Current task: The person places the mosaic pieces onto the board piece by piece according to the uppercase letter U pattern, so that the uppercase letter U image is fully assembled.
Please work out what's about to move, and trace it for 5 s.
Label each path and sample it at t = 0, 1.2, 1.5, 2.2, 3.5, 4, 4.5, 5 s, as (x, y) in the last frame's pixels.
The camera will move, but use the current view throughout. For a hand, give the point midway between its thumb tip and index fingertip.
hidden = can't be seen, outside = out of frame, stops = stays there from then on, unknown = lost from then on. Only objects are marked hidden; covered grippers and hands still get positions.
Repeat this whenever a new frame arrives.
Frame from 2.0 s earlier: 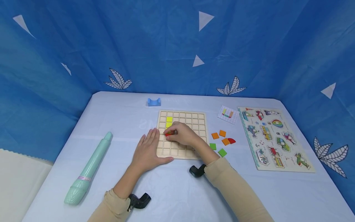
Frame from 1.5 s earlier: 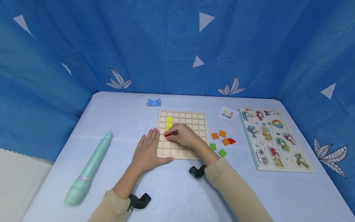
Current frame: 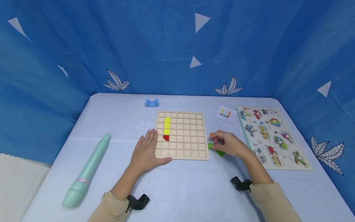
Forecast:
green square tile: (211, 146) (213, 146) (209, 142) (184, 137) (172, 138) stops
right hand: (211, 145) (213, 147) (209, 143) (183, 137) (171, 138) stops

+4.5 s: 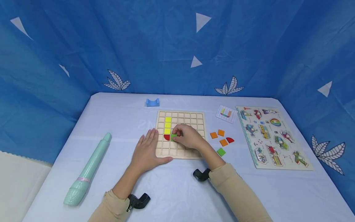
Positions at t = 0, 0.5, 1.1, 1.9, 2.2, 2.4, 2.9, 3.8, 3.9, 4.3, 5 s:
green square tile: (221, 152) (221, 152) (221, 152) (221, 152) (221, 152) (221, 152) (221, 151) (222, 151) (222, 151) (218, 146) (190, 135)
right hand: (172, 138) (172, 138) (172, 139) (193, 139) (209, 143) (215, 147) (219, 153) (221, 155) (221, 155) (216, 149) (188, 137)

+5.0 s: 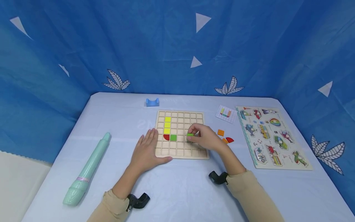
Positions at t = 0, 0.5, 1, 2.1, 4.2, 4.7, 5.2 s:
green square tile: (190, 134) (182, 135) (181, 135) stops
right hand: (188, 137) (179, 137) (178, 137) (178, 138) (229, 142) (230, 146) (231, 149)

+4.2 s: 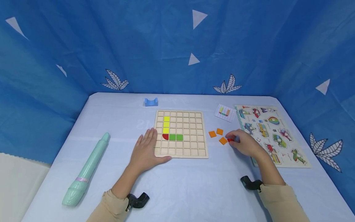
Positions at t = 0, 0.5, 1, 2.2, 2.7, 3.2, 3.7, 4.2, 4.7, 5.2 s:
red quarter-circle tile: (230, 140) (231, 143) (233, 145) (192, 132) (187, 133) (187, 134) (187, 134) (187, 134) (186, 135) (185, 138)
right hand: (228, 141) (229, 145) (230, 148) (190, 135) (184, 137) stops

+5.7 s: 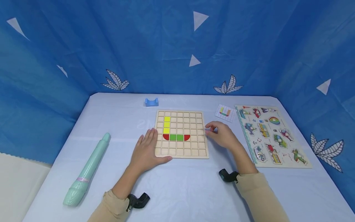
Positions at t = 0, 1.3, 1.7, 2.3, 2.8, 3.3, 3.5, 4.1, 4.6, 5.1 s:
orange square tile: hidden (214, 135) (213, 132) (198, 127) (189, 128) (187, 129) stops
right hand: (205, 131) (212, 137) (211, 133) (195, 128) (187, 129) (184, 130) stops

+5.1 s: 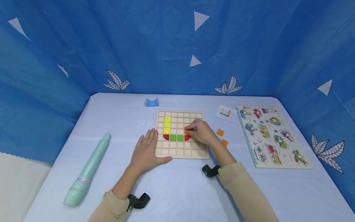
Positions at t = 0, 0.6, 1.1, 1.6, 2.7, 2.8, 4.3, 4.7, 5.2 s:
orange square tile: (220, 133) (220, 133) (220, 132) (220, 132) (204, 124) (201, 124) (187, 124) stops
right hand: (185, 131) (190, 130) (215, 128) (220, 132) (202, 125) (200, 125) (185, 124) (185, 125) (189, 125)

